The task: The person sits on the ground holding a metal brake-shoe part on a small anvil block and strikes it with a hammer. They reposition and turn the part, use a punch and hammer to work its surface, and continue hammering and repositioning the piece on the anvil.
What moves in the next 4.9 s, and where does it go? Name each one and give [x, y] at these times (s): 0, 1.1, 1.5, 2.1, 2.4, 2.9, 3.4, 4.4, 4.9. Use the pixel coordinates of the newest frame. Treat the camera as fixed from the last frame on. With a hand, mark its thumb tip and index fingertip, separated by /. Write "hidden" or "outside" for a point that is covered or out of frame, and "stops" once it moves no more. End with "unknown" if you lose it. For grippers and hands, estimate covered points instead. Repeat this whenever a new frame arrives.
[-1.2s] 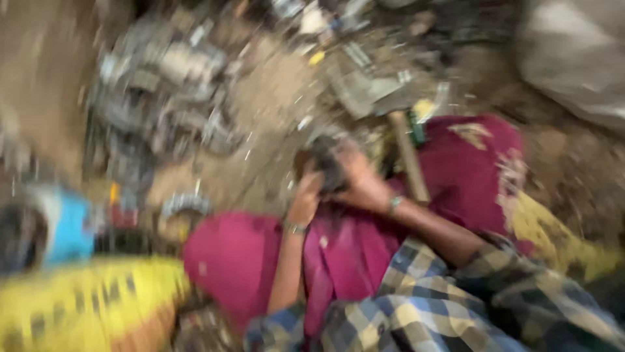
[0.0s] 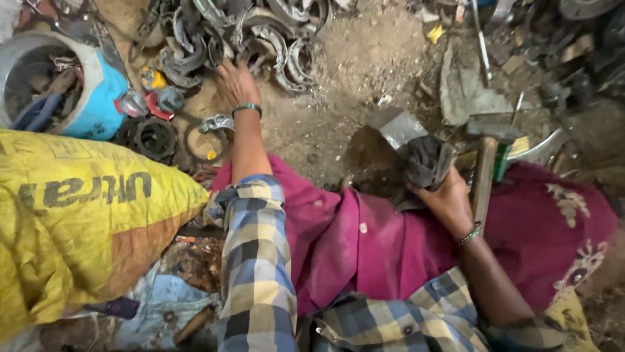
dark cloth rag: [426, 161] [393, 154] [432, 160] [440, 162] [378, 155] [360, 152] [364, 147] [383, 140] [385, 138]
small silvery metal part: hidden [371, 125] [431, 134] [454, 139] [391, 147] [377, 136] [375, 139] hidden hidden
wooden-handled hammer: [485, 166] [485, 166] [485, 166] [485, 166] [485, 166] [485, 166] [485, 166] [416, 164] [423, 165]
left hand: [245, 69]/[239, 48] [376, 133]/[372, 129] [392, 170]/[387, 137] [395, 179]/[397, 157] [394, 183]/[384, 148] [367, 164]/[347, 156] [371, 162]/[353, 152] [388, 153]/[377, 134] [391, 149]/[376, 136]
right hand: [409, 184]/[429, 156] [377, 183]/[408, 145] [409, 171]/[428, 158] [416, 172]/[443, 160] [364, 206]/[390, 172] [465, 182]/[486, 161] [482, 171]/[475, 167] [408, 198]/[431, 178] [411, 195]/[429, 181]

